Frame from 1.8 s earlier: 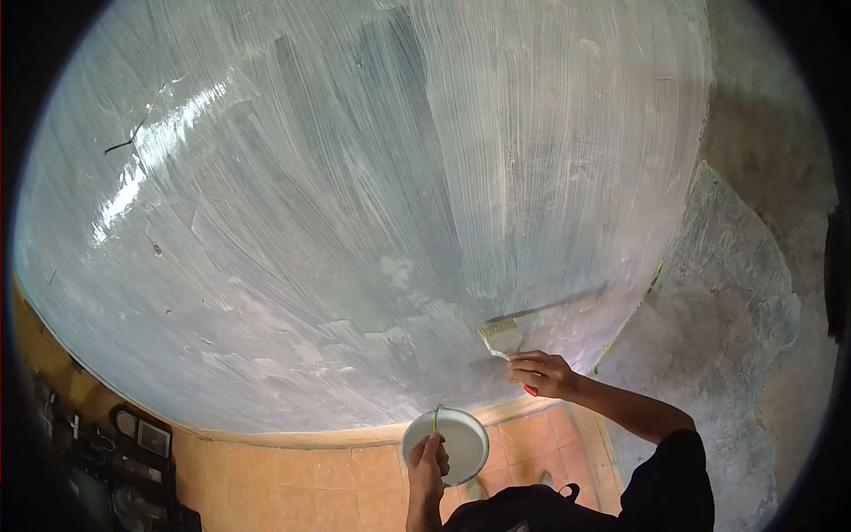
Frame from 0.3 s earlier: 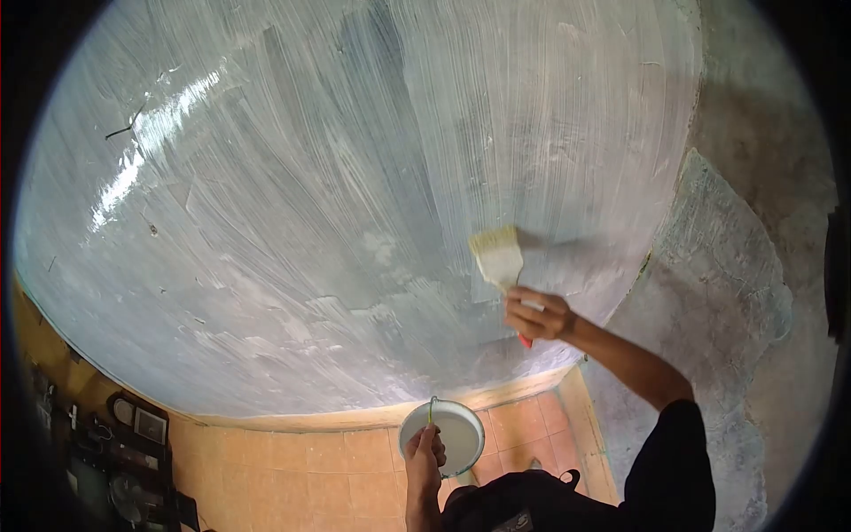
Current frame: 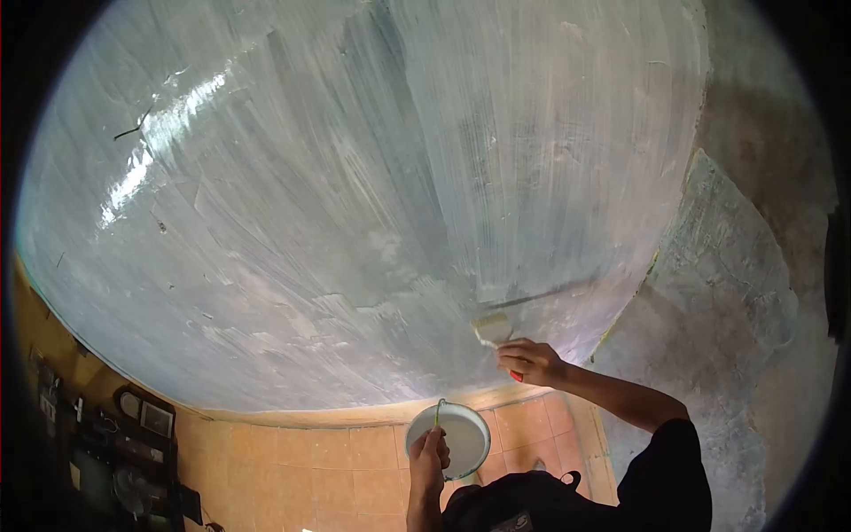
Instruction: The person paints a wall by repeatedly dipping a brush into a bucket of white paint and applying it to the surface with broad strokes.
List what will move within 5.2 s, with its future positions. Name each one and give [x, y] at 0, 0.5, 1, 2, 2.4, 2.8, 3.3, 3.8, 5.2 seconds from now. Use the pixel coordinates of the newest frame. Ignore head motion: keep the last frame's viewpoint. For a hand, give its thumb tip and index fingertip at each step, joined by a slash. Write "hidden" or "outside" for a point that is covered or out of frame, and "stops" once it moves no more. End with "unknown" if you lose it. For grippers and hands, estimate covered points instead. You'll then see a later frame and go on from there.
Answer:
paintbrush with red-tipped handle: [500, 343] [456, 246] outside [463, 311] [377, 4] [366, 10] [460, 337] [426, 207] [438, 295]
bucket of white paint: [448, 440] [431, 445] [404, 440] [401, 447] [404, 449] [401, 453] [393, 457] hidden [401, 456]
left hand: [435, 429]/[443, 436] [418, 433]/[427, 440] [394, 425]/[403, 433] [390, 434]/[398, 440] [393, 436]/[400, 443] [391, 439]/[398, 445] [384, 442]/[392, 450] unknown
right hand: [507, 364]/[503, 364] [471, 252]/[468, 248] outside [476, 329]/[469, 326] outside [391, 27]/[378, 18] [469, 352]/[462, 350] [452, 214]/[445, 207] [449, 303]/[448, 301]

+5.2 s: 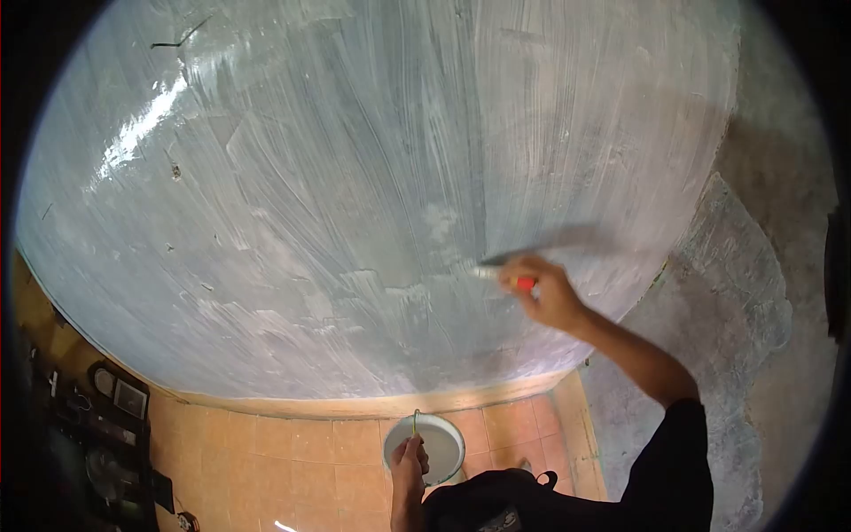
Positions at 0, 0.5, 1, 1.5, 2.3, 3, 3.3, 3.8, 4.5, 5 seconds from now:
paintbrush with red-tipped handle: [500, 275] outside [488, 244] [490, 367] [532, 398] [480, 401] [468, 388] [468, 386] [462, 388] [467, 394]
bucket of white paint: [425, 450] [411, 448] [398, 445] [427, 449] [478, 428] [426, 409] [437, 403] [443, 397] [438, 403] [427, 403]
left hand: [414, 436]/[422, 444] [402, 433]/[409, 441] [388, 431]/[395, 439] [415, 435]/[422, 444] [467, 415]/[471, 427] [427, 400]/[432, 414] [434, 397]/[441, 412] [445, 392]/[451, 406] [441, 396]/[446, 411] [427, 394]/[433, 407]
right hand: [511, 284]/[510, 282] outside [489, 278]/[486, 284] [491, 379]/[491, 373] [547, 390]/[559, 382] [491, 395]/[491, 389] [467, 390]/[468, 384] [462, 385]/[466, 381] [459, 386]/[465, 381] [474, 396]/[473, 388]

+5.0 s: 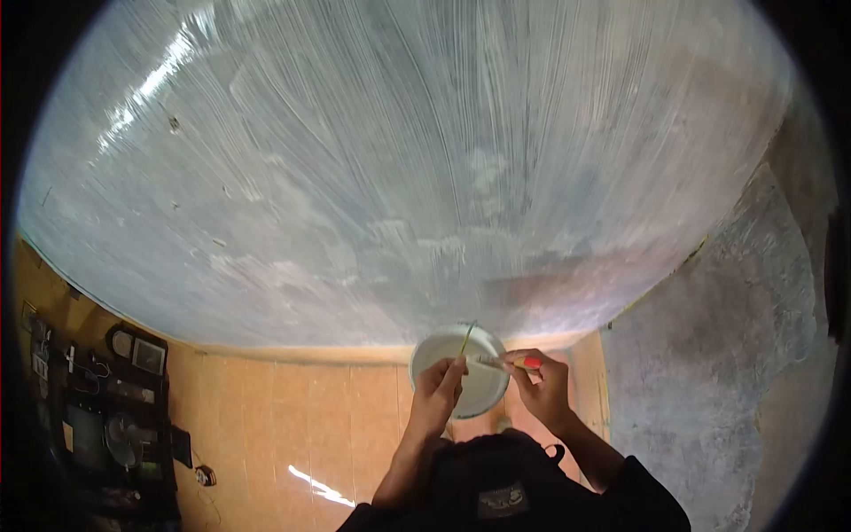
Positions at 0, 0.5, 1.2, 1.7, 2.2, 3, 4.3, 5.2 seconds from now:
paintbrush with red-tipped handle: [503, 363] [504, 360] [523, 148] hidden [509, 213] [534, 247] [520, 287] outside
bucket of white paint: [460, 371] [449, 372] [435, 370] [429, 376] [423, 386] [434, 396] [439, 406] [406, 404]
left hand: [460, 361]/[466, 375] [444, 359]/[451, 372] [427, 354]/[434, 368] [424, 358]/[429, 374] [418, 370]/[421, 384] [427, 381]/[429, 397] [431, 392]/[433, 407] [402, 388]/[407, 403]
right hand: [510, 366]/[509, 357] [511, 362]/[511, 356] [543, 156]/[537, 143] unknown

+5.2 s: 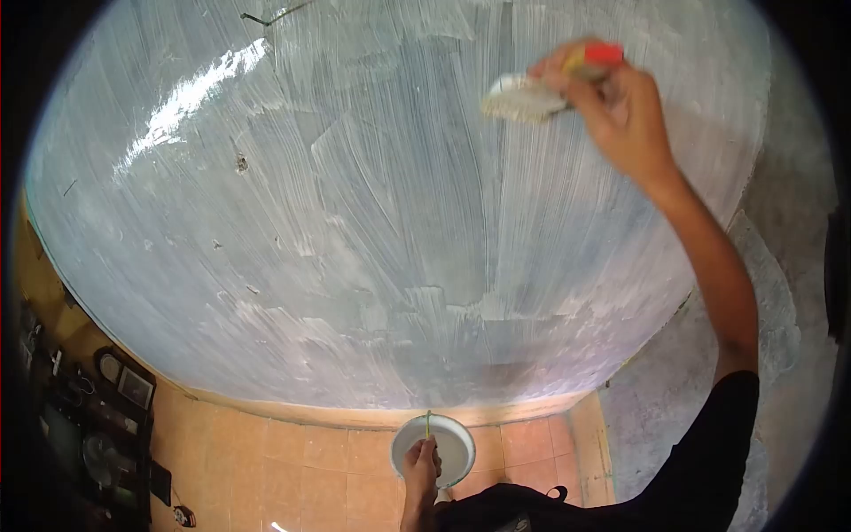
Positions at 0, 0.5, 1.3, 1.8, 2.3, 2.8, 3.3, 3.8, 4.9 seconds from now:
paintbrush with red-tipped handle: [548, 85] [552, 80] [501, 336] [577, 97] [528, 218] [511, 357] [627, 101] [633, 102] [551, 384]
bucket of white paint: [435, 451] [422, 449] [432, 459] [427, 455] [434, 454] [447, 456] [469, 454] [469, 459] [490, 454]
left hand: [431, 437]/[436, 450] [415, 435]/[420, 447] [425, 446]/[428, 457] [418, 442]/[422, 453] [422, 441]/[426, 453] [436, 443]/[440, 455] [457, 441]/[461, 454] [461, 444]/[464, 457] [485, 444]/[492, 459]
right hand: [553, 85]/[545, 74] [549, 108]/[549, 101] [509, 347]/[501, 341] [585, 105]/[577, 101] [520, 248]/[531, 254] [519, 364]/[517, 360] [632, 98]/[624, 86] [629, 121]/[631, 109] [558, 379]/[556, 376]

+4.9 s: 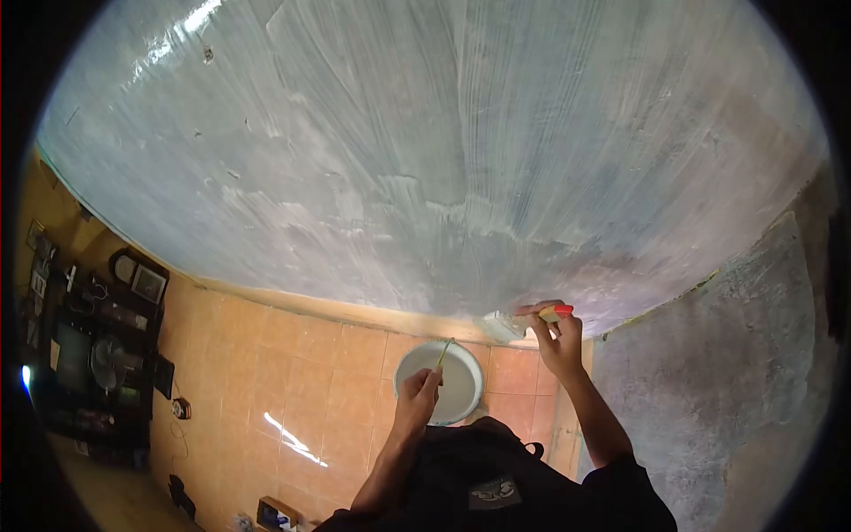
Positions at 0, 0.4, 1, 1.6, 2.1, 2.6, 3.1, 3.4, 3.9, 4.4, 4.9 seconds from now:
paintbrush with red-tipped handle: [524, 321] [462, 347] [378, 340] [394, 324] [402, 318] [403, 311] [402, 306] [396, 310] [423, 240] outside [389, 54]
bucket of white paint: [440, 382] [409, 360] [338, 342] [355, 339] [361, 330] [362, 327] [363, 326] [364, 324] [356, 326] [343, 334] [343, 333]
left hand: [437, 369]/[441, 387] [406, 351]/[410, 372] [339, 330]/[347, 352] [346, 322]/[358, 345] [347, 314]/[362, 336] [349, 311]/[365, 331] [351, 311]/[364, 332] [352, 308]/[365, 328] [348, 309]/[353, 323] [335, 315]/[341, 330] [336, 316]/[339, 331]
right hand: [532, 317]/[532, 313] [469, 340]/[470, 336] [379, 336]/[385, 331] [393, 318]/[400, 320] [399, 313]/[407, 313] [400, 308]/[407, 306] [402, 310]/[404, 306] [395, 319]/[395, 309] [433, 249]/[431, 240] outside [384, 94]/[377, 97]

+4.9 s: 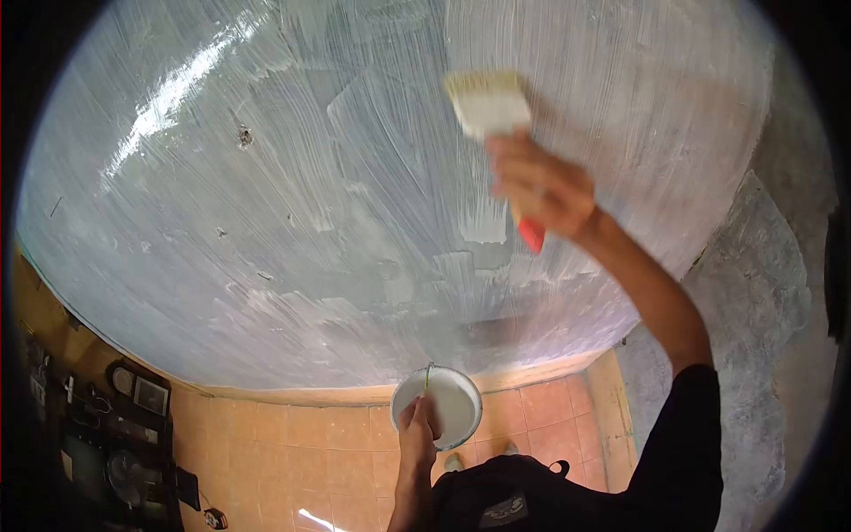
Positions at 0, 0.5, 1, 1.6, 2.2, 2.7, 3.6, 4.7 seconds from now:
paintbrush with red-tipped handle: [504, 149] [499, 317] [529, 191] [542, 30] [511, 336] [573, 140] [513, 331] hidden
bucket of white paint: [437, 408] [438, 420] [438, 424] [437, 425] [451, 423] [462, 420] [457, 428] [438, 421]
right hand: [499, 184]/[504, 189] [498, 341]/[499, 342] [543, 202]/[532, 199] [541, 60]/[541, 51] [511, 354]/[512, 355] [583, 155]/[577, 156] [515, 351]/[515, 354] unknown

